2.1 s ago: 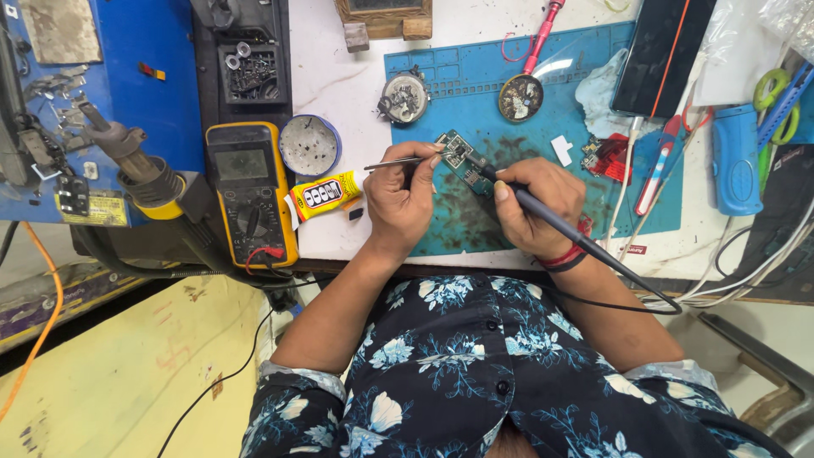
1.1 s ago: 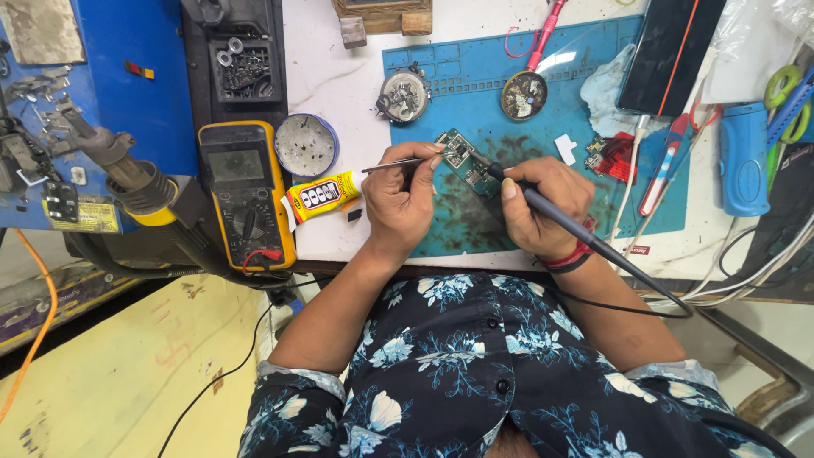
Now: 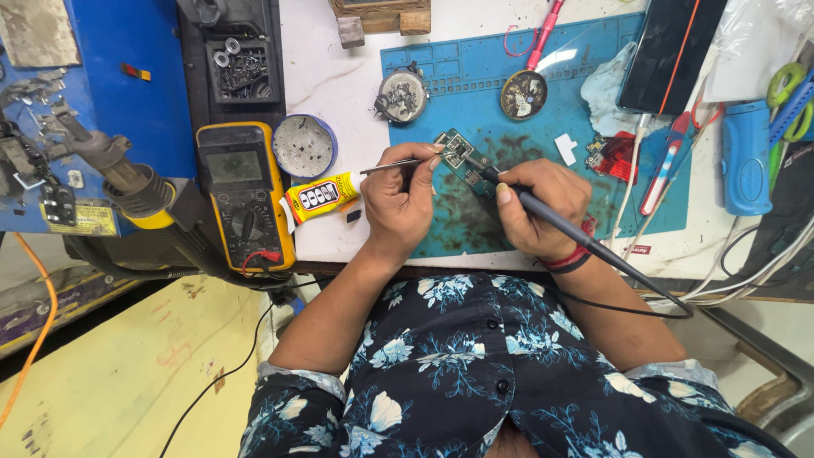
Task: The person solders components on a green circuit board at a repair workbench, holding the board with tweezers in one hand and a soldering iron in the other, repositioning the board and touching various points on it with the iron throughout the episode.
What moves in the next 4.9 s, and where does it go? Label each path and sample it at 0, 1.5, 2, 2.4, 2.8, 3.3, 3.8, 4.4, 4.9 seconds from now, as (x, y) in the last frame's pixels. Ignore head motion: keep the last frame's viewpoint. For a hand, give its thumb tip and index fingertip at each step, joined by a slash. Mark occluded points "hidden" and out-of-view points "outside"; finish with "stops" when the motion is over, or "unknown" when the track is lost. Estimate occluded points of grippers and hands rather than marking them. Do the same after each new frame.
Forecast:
green circuit board: (466, 162) (466, 162) (466, 162) (466, 162) (466, 162) (466, 162) (451, 177) (432, 187) (453, 160)
soldering iron: (549, 215) (551, 211) (553, 209) (551, 211) (549, 212) (537, 211) (497, 263) (469, 215) (581, 192)
metal tweezers: (401, 163) (399, 163) (399, 162) (399, 163) (399, 162) (395, 162) (401, 174) (367, 178) (388, 166)
left hand: (434, 160)/(431, 152) (433, 158)/(429, 153) (433, 158)/(429, 150) (433, 158)/(429, 152) (432, 158)/(429, 152) (428, 159)/(420, 153) (429, 171)/(425, 166) (394, 173)/(383, 165) (422, 164)/(415, 159)
right hand: (503, 181)/(510, 177) (507, 176)/(513, 173) (507, 173)/(513, 170) (507, 176)/(512, 172) (504, 176)/(510, 172) (502, 174)/(507, 152) (468, 245)/(468, 211) (474, 203)/(453, 174) (528, 175)/(529, 155)

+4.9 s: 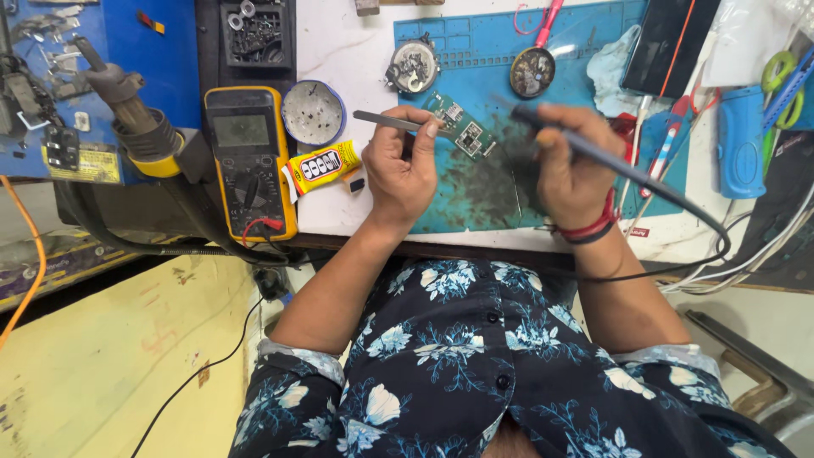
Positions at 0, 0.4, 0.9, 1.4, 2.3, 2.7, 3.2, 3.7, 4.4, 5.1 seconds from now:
soldering iron: (590, 150) (553, 195) (542, 188) (538, 189) (540, 189) stops
right hand: (539, 133)/(540, 115) (510, 160)/(511, 163) (499, 153)/(502, 154) (494, 152)/(499, 154) (495, 151)/(501, 154) (488, 150)/(500, 157) stops

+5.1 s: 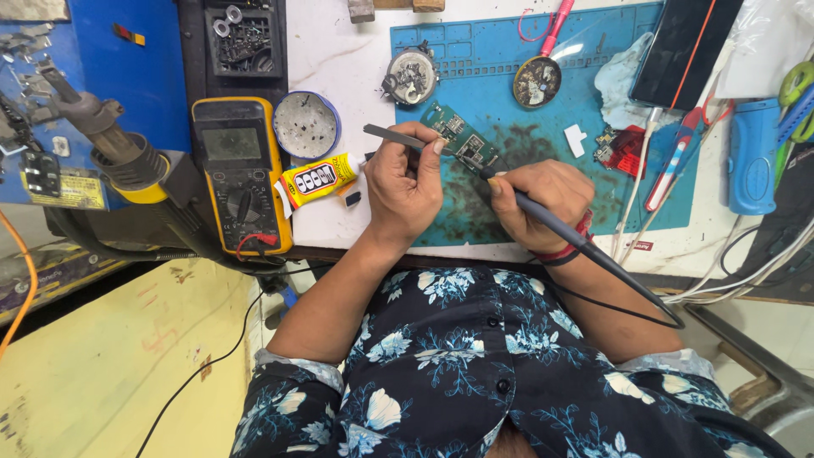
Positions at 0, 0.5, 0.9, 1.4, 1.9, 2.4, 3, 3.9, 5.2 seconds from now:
soldering iron: (544, 216) (545, 226) (546, 230) (531, 234) (533, 235) (533, 233) (534, 233) (548, 225) (546, 218)
right hand: (490, 177)/(506, 184) (496, 180)/(508, 178) (500, 186)/(513, 184) (493, 191)/(502, 184) (497, 193)/(507, 185) (495, 191)/(507, 185) (497, 192)/(506, 186) (499, 178)/(509, 166) (488, 177)/(502, 180)

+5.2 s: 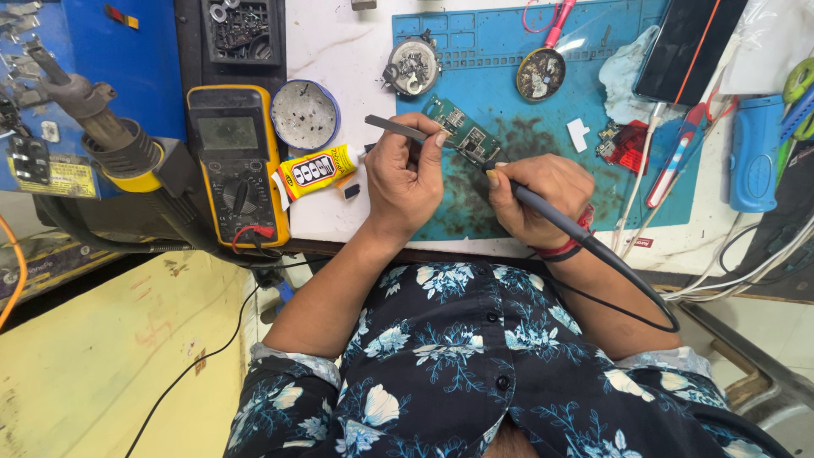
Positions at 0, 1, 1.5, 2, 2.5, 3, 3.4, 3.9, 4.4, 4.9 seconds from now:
soldering iron: (547, 211) (545, 211) (558, 214) (501, 186) (566, 205) (572, 208) (569, 209) (578, 192) (581, 213) (567, 198)
metal tweezers: (408, 132) (409, 132) (409, 133) (410, 138) (399, 169) (275, 185) (286, 170) (267, 183) (404, 161) (408, 151)
yellow glue tube: (314, 170) (314, 170) (314, 170) (314, 170) (314, 170) (314, 170) (333, 176) (336, 183) (327, 184) (329, 183)
left hand: (440, 131)/(434, 126) (441, 133)/(434, 128) (441, 134)/(433, 130) (442, 140)/(434, 136) (436, 169)/(426, 164) (306, 165)/(296, 158) (312, 152)/(307, 147) (313, 154)/(304, 152) (442, 159)/(434, 155) (444, 149)/(436, 145)
right hand: (489, 169)/(503, 173) (489, 171)/(504, 176) (498, 168)/(511, 167) (479, 173)/(483, 140) (522, 170)/(534, 139) (516, 167)/(522, 150) (512, 170)/(519, 153) (528, 161)/(542, 143) (524, 177)/(531, 183) (508, 167)/(517, 171)

